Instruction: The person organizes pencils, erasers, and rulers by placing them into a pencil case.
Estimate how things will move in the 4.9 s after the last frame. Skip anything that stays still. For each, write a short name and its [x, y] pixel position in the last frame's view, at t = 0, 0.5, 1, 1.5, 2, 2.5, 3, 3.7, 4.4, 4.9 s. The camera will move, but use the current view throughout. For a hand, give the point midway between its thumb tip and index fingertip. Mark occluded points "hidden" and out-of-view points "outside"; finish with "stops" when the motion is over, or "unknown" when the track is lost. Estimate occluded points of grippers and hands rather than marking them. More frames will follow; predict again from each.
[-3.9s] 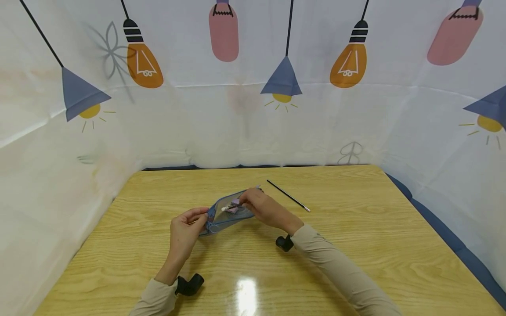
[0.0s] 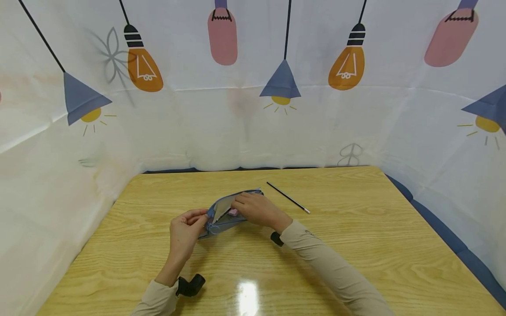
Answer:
thin black pencil with white tip: [227, 212] [229, 210] [231, 206] stops
right hand: [235, 211] [237, 209] [241, 205] [246, 203] [251, 195] [259, 187] [269, 181] [279, 186] [286, 191] [288, 195]

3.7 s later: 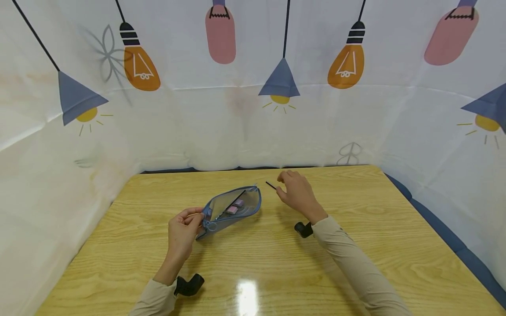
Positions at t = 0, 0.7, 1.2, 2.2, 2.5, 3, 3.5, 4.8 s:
thin black pencil with white tip: [274, 188] [274, 188] [274, 188] [283, 194] [284, 194] [285, 193] [286, 191] [287, 187]
right hand: [279, 186] [285, 191] [287, 195] [286, 198] [287, 197] [291, 198] [293, 194] [293, 190]

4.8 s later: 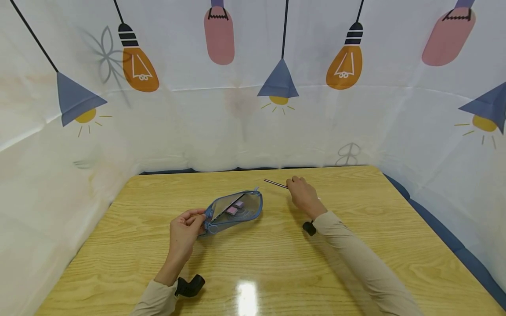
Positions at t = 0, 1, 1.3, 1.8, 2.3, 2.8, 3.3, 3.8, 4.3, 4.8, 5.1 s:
thin black pencil with white tip: [285, 187] [280, 185] [279, 185] [276, 185] [269, 190] [263, 192] [258, 195] [253, 199] [247, 203] [240, 209] [238, 212]
right hand: [292, 190] [286, 188] [284, 189] [279, 191] [272, 194] [265, 197] [259, 200] [253, 203] [250, 206] [247, 208] [245, 209]

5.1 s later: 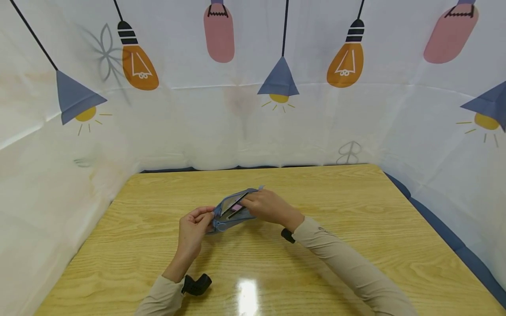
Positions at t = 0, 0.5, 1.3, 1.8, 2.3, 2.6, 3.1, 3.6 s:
thin black pencil with white tip: [238, 211] [235, 211] [231, 215] [231, 215] [231, 213] [232, 207] [235, 205] [244, 197]
left hand: [213, 213] [213, 214] [215, 214] [216, 212] [217, 211] [217, 211] [215, 209] [221, 204]
right hand: [245, 208] [242, 208] [237, 213] [236, 211] [237, 211] [239, 208] [242, 208] [257, 204]

